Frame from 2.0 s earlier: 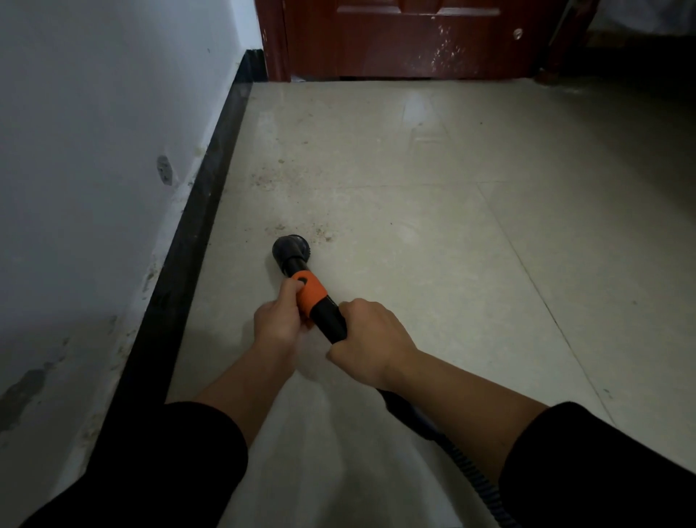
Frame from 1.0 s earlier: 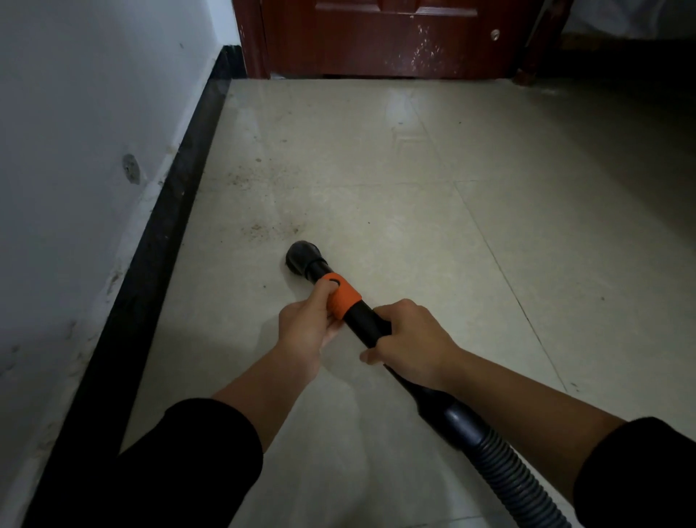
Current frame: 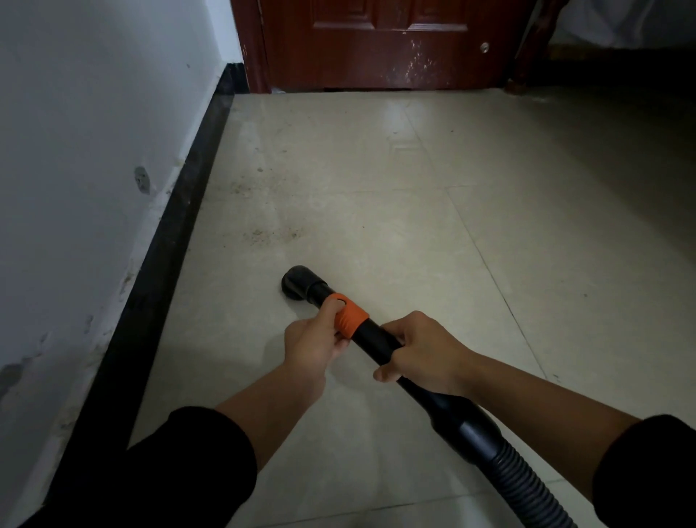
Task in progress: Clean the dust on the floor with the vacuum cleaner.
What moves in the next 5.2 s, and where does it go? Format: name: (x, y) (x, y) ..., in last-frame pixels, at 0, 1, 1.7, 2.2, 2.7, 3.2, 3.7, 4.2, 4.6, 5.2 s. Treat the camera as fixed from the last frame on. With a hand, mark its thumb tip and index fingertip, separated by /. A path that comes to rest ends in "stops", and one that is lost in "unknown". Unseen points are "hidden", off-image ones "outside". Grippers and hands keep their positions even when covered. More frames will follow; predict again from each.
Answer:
black vacuum wand with orange collar and hose: (374, 340) (476, 288) (421, 251) (387, 246) (356, 253) (321, 258) (280, 264) (256, 263) (245, 262) (271, 254)
left hand: (342, 302)/(343, 317) (446, 253)/(427, 269) (399, 219)/(399, 236) (364, 221)/(363, 239) (333, 224)/(334, 242) (297, 230)/(300, 246) (255, 236)/(261, 251) (229, 235)/(237, 250) (222, 236)/(227, 251) (248, 219)/(258, 245)
right hand: (372, 374)/(378, 359) (485, 314)/(504, 296) (420, 271)/(427, 267) (387, 266)/(394, 262) (357, 273)/(358, 271) (322, 280)/(326, 277) (283, 286)/(284, 282) (257, 285)/(256, 280) (243, 283)/(245, 277) (271, 277)/(275, 266)

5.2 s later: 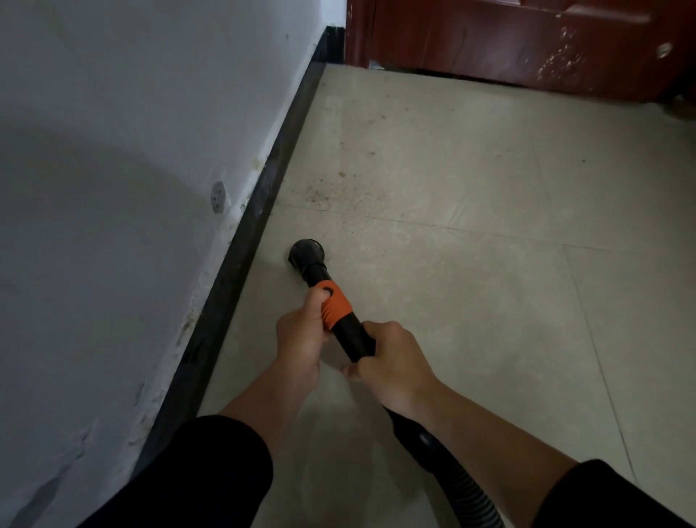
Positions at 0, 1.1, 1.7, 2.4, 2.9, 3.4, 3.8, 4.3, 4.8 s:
black vacuum wand with orange collar and hose: (351, 334) (452, 336) (511, 348) (511, 301) (497, 244) (484, 250) (488, 260) (467, 262) (437, 265)
left hand: (332, 286)/(335, 307) (427, 289)/(427, 306) (487, 299)/(480, 318) (482, 259)/(481, 278) (474, 212)/(473, 228) (461, 220)/(457, 233) (461, 230)/(458, 239) (438, 229)/(435, 237) (407, 231)/(403, 241)
right hand: (346, 367)/(354, 357) (446, 366)/(456, 359) (509, 381)/(512, 374) (502, 326)/(510, 317) (493, 265)/(497, 259) (480, 272)/(495, 264) (485, 284)/(502, 277) (466, 286)/(475, 281) (436, 288)/(446, 281)

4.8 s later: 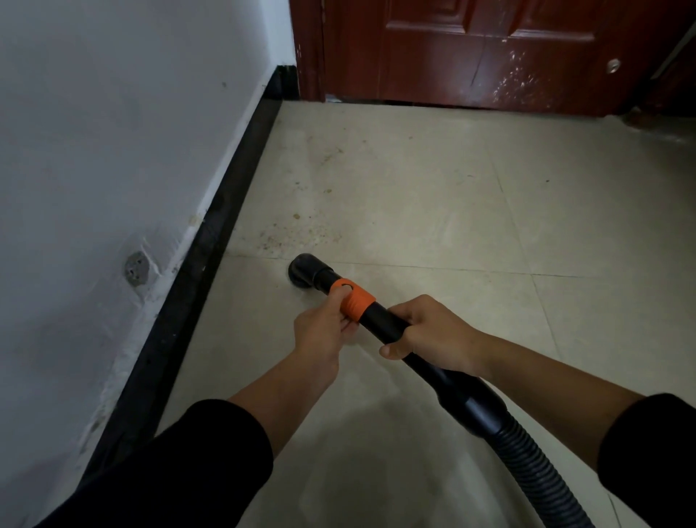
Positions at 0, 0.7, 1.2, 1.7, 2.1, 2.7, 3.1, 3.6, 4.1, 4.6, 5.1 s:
black vacuum wand with orange collar and hose: (383, 323) (349, 340) (310, 331) (306, 330) (299, 312) (297, 294) (309, 297) (335, 306) (341, 307) (339, 313) (378, 306)
left hand: (349, 287)/(347, 298) (312, 308)/(309, 315) (273, 301)/(276, 311) (266, 303)/(273, 316) (263, 284)/(267, 293) (266, 268)/(270, 276) (279, 270)/(282, 276) (304, 277)/(306, 282) (308, 278)/(311, 284) (303, 283)/(307, 290) (345, 275)/(347, 281)
right hand: (382, 352)/(392, 343) (348, 374)/(354, 363) (310, 361)/(312, 348) (308, 359)/(308, 347) (299, 338)/(297, 324) (297, 319)/(298, 308) (309, 322)/(312, 309) (334, 333)/(337, 321) (343, 334)/(346, 322) (339, 341)/(341, 328) (378, 334)/(384, 321)

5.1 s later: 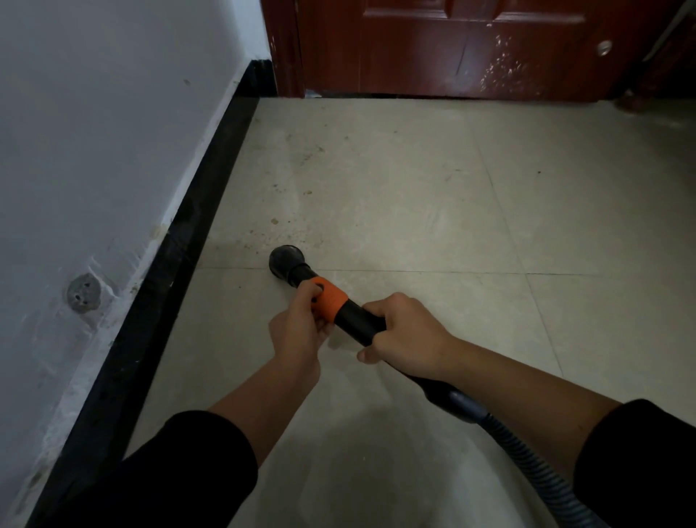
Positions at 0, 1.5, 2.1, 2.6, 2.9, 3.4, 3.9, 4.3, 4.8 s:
black vacuum wand with orange collar and hose: (358, 321) (382, 337) (327, 331) (287, 308) (280, 297) (276, 290) (292, 299) (305, 301) (326, 302)
left hand: (321, 288)/(324, 295) (344, 299)/(338, 308) (289, 298)/(289, 305) (249, 281)/(252, 286) (245, 272)/(246, 275) (247, 262)/(250, 264) (261, 269)/(264, 270) (274, 271)/(277, 273) (296, 273)/(297, 273)
right hand: (358, 354)/(363, 340) (386, 370)/(377, 358) (329, 361)/(320, 348) (287, 334)/(283, 321) (281, 322)/(278, 310) (279, 311)/(281, 302) (295, 320)/(297, 311) (311, 321)/(314, 315) (330, 321)/(333, 315)

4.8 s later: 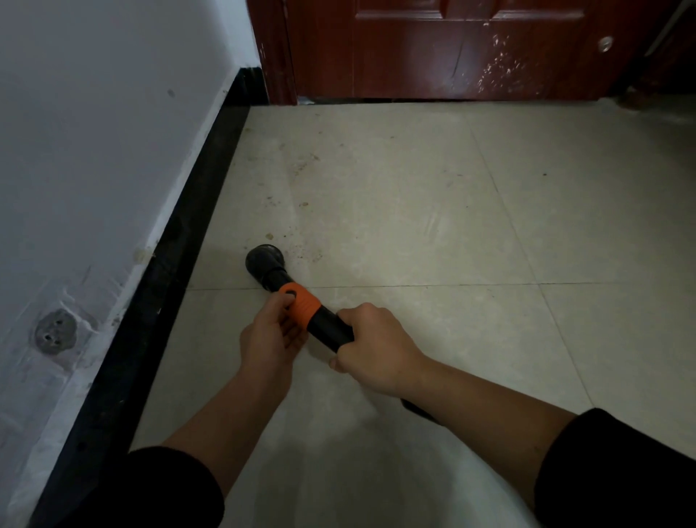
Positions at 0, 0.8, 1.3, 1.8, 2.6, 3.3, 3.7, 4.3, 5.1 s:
black vacuum wand with orange collar and hose: (328, 328) (374, 323) (403, 317) (419, 304) (465, 327) (472, 333) (454, 301) (385, 249) (367, 268)
left hand: (293, 295)/(295, 295) (341, 288)/(340, 290) (372, 282)/(367, 284) (386, 275)/(385, 282) (433, 291)/(430, 306) (437, 293)/(424, 306) (418, 264)/(411, 277) (354, 221)/(353, 233) (329, 237)/(329, 248)
right hand: (333, 350)/(336, 343) (380, 346)/(382, 340) (410, 343)/(414, 338) (415, 332)/(425, 325) (472, 361)/(473, 350) (475, 366)/(477, 354) (453, 330)/(464, 319) (381, 269)/(385, 260) (364, 290)/(365, 281)

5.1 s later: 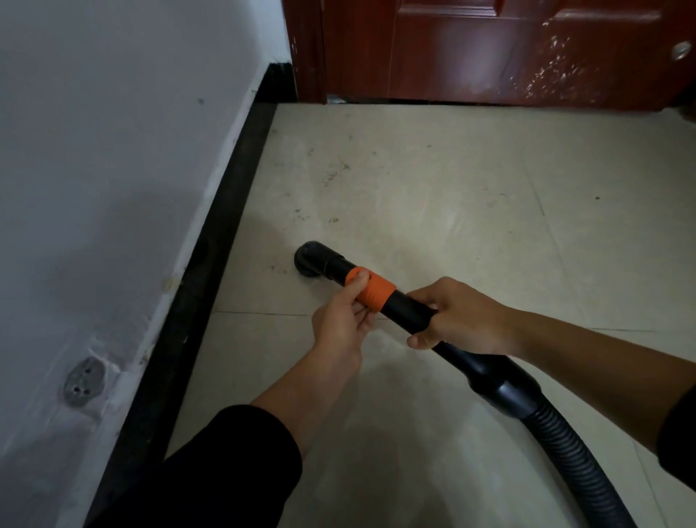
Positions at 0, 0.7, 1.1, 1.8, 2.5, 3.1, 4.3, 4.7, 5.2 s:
black vacuum wand with orange collar and hose: (408, 312) (354, 306) (329, 303) (325, 325) (350, 321) (405, 322) (412, 292) (411, 274) (377, 262)
left hand: (367, 275)/(364, 282) (316, 271)/(317, 279) (289, 270)/(294, 278) (279, 296)/(287, 302) (305, 289)/(309, 298) (358, 287)/(358, 294) (377, 260)/(377, 268) (379, 240)/(378, 249) (344, 228)/(343, 238)
right hand: (405, 341)/(406, 328) (351, 335)/(352, 324) (327, 330)/(325, 318) (328, 355)/(323, 342) (353, 355)/(347, 339) (410, 355)/(396, 331) (417, 325)/(405, 301) (410, 301)/(403, 287) (379, 286)/(371, 274)

